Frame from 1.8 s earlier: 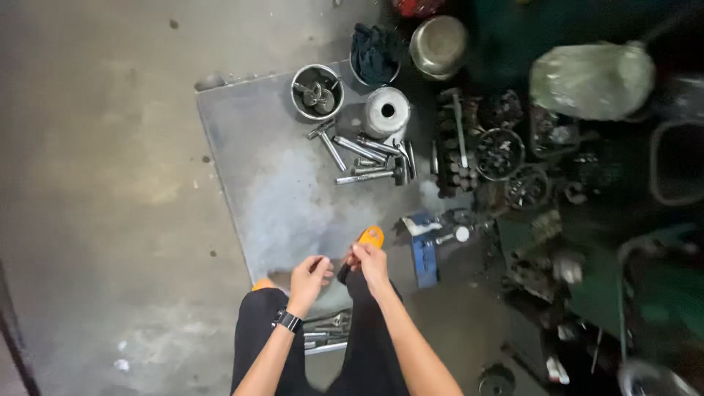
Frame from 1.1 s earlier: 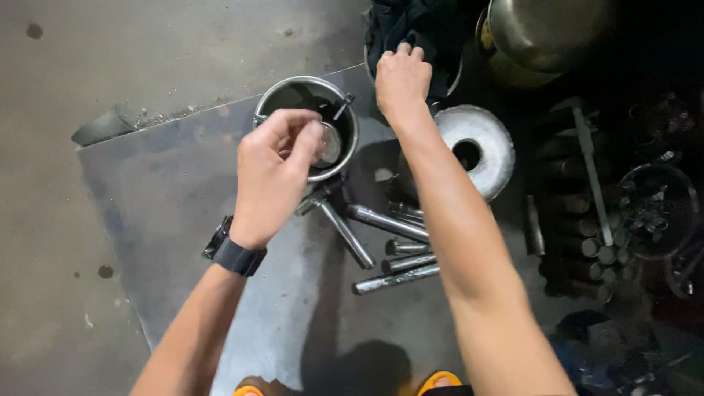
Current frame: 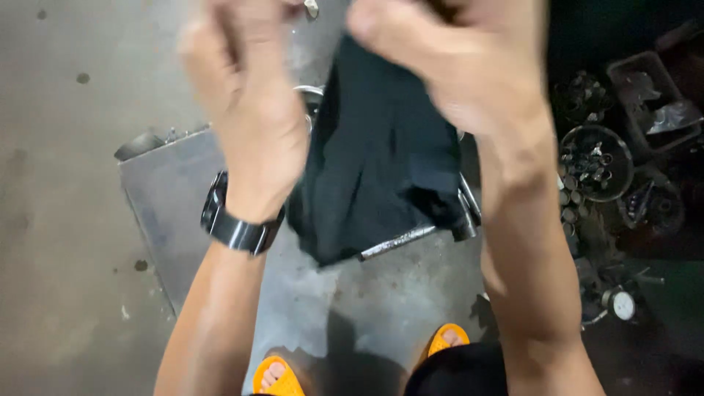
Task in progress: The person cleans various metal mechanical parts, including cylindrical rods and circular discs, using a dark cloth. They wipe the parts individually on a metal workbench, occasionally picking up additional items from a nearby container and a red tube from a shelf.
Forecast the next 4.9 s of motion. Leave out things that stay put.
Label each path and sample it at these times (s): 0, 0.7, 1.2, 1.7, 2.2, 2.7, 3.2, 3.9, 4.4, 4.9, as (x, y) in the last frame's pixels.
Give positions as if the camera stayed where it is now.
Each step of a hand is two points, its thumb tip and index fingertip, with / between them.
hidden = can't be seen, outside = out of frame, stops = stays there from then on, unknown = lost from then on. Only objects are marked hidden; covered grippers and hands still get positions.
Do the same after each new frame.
dark green cloth: (374, 154) (330, 145) (224, 191) (225, 210) (224, 224) (264, 284) (263, 244) (274, 260) (270, 260) (265, 230)
round metal disc with shaft: (300, 127) (300, 127) (300, 127) (300, 127) (292, 126) (278, 181) (259, 175) stops
round metal disc with shaft: (319, 139) (319, 139) (319, 139) (319, 139) (319, 139) (319, 139) (319, 139) (304, 141) (225, 212) (234, 210)
left hand: (254, 2)/(286, 23) (258, 91)/(270, 94) (99, 137)/(148, 130) (234, 230)/(235, 211) (240, 266)/(246, 254) (239, 297)/(252, 279) (263, 265)/(268, 252) (316, 307)/(325, 302) (293, 274)/(300, 268) (273, 252)/(279, 242)
right hand: (375, 17)/(405, 39) (348, 114)/(345, 118) (245, 173)/(258, 175) (319, 124)/(323, 111) (288, 117)/(299, 113) (269, 166)/(286, 163) (261, 175)/(271, 165) (294, 135)/(308, 133) (221, 218)/(226, 210) (330, 147)/(335, 134)

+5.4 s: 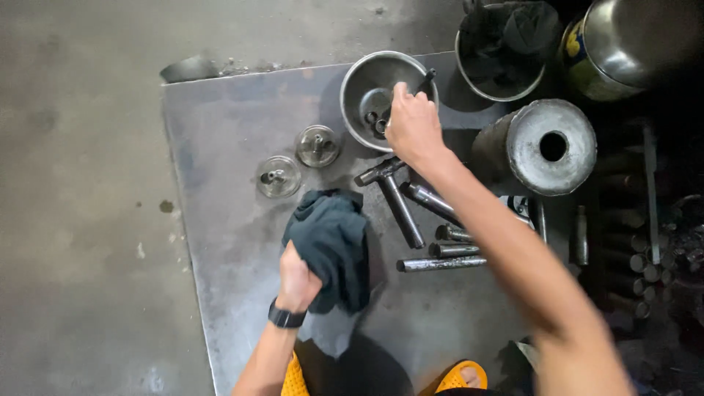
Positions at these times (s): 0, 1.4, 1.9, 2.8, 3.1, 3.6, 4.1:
dark green cloth: (330, 247) (333, 265) (329, 256) (308, 280) (301, 250) (386, 260) hidden
short shiny cylindrical pin: hidden (369, 250) (371, 243) (366, 251) (360, 263) (401, 214) (590, 230)
left hand: (302, 230)/(321, 214) (353, 264)/(345, 267) (354, 259)/(348, 258) (381, 267)/(378, 230) (378, 268)/(376, 238) (390, 235)/(392, 205) (561, 239)/(581, 218)
right hand: (399, 119)/(400, 100) (386, 248)/(379, 230) (378, 247)/(380, 236) (396, 226)/(374, 239) (368, 278)/(351, 249) (408, 266)/(385, 224) outside

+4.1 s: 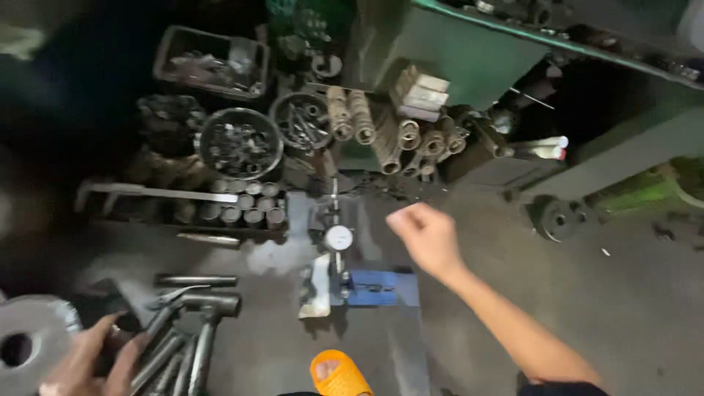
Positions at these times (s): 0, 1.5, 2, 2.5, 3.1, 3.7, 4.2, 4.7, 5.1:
short shiny cylindrical pin: (124, 328) outside outside outside outside outside outside outside outside
left hand: (143, 339)/(123, 320) outside outside outside outside outside outside outside outside
right hand: (393, 218)/(397, 220) outside outside outside outside outside outside outside outside

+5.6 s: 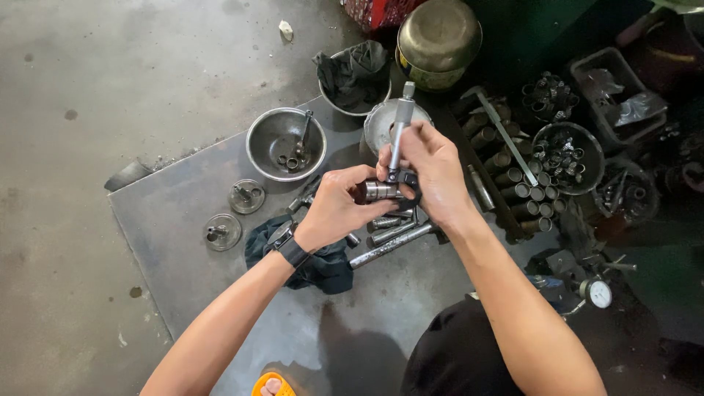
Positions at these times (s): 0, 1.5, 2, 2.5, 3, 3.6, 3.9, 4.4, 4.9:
short shiny cylindrical pin: (380, 191) (318, 128) (308, 148) (355, 136) (375, 146) (296, 145) (300, 163) (293, 157) (293, 157)
micrometer with black frame: (398, 145) (394, 134) (400, 151) (398, 134) (411, 139) (401, 143) (396, 154) (389, 128) (390, 114)
left hand: (393, 205)/(383, 189) (325, 141)/(321, 126) (312, 153)/(308, 147) (353, 152)/(355, 132) (368, 167)/(371, 137) (299, 150)/(290, 146) (303, 168)/(294, 162) (329, 174)/(331, 160) (361, 139)/(353, 148)
right hand: (419, 126)/(391, 134) (403, 125)/(375, 130) (401, 144)/(390, 145) (383, 137)/(374, 134) (393, 143)/(386, 150) (389, 141)/(380, 140) (384, 155)/(378, 150) (390, 119)/(377, 122) (426, 133)/(433, 117)

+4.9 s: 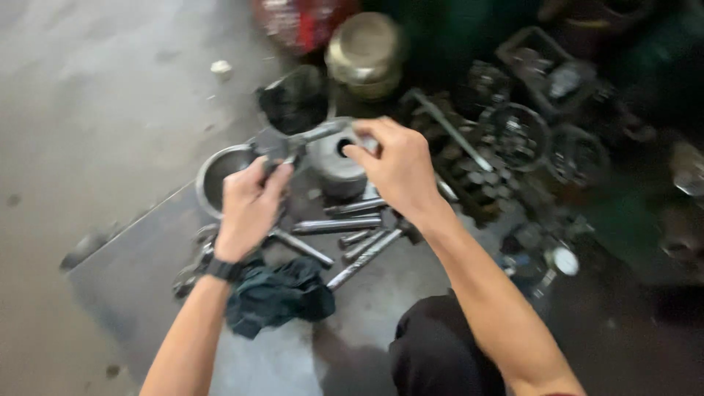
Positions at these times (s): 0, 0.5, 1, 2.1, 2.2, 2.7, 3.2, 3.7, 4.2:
micrometer with black frame: (308, 137) (639, 263) outside hidden hidden hidden hidden hidden hidden
metal connecting rod: (247, 164) (247, 164) (247, 164) (247, 164) (247, 164) (247, 164) (247, 166) (255, 203) (224, 240)
left hand: (287, 167)/(283, 176) (493, 231)/(506, 190) (405, 201)/(408, 177) (282, 234)/(271, 227) (272, 228)/(267, 219) (247, 240)/(249, 234) (235, 242)/(238, 235) (264, 223)/(256, 201) (241, 245)/(236, 242)
right hand: (345, 149)/(350, 131) (651, 279)/(667, 260) outside (618, 301)/(609, 277) (510, 286)/(500, 254) (282, 179)/(285, 173) (254, 164)/(258, 162) (278, 206)/(276, 199) (282, 290)/(275, 276)

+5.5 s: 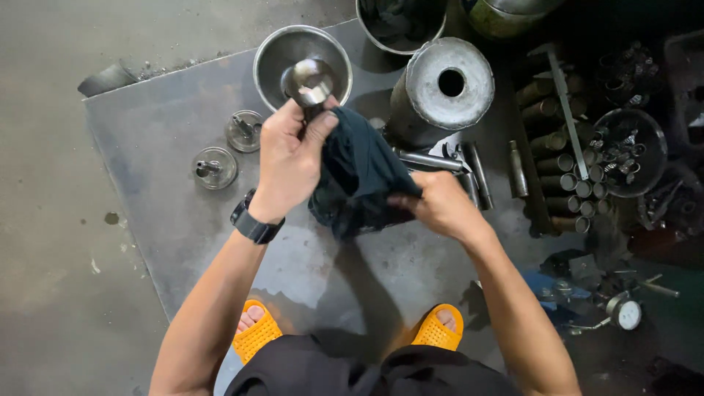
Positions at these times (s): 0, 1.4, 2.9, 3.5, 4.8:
dark green cloth: (357, 171) (359, 173) (364, 149) (351, 239) (353, 216)
metal connecting rod: (307, 101) hidden (348, 183) (349, 183) (264, 130)
left hand: (333, 117)/(334, 108) (353, 202)/(357, 195) (346, 194)/(348, 177) (350, 196)/(354, 176) (264, 147)/(252, 129)
right hand: (395, 208)/(389, 186) (356, 145)/(363, 145) (362, 172)/(366, 158) (358, 207)/(344, 190) (375, 211)/(375, 185)

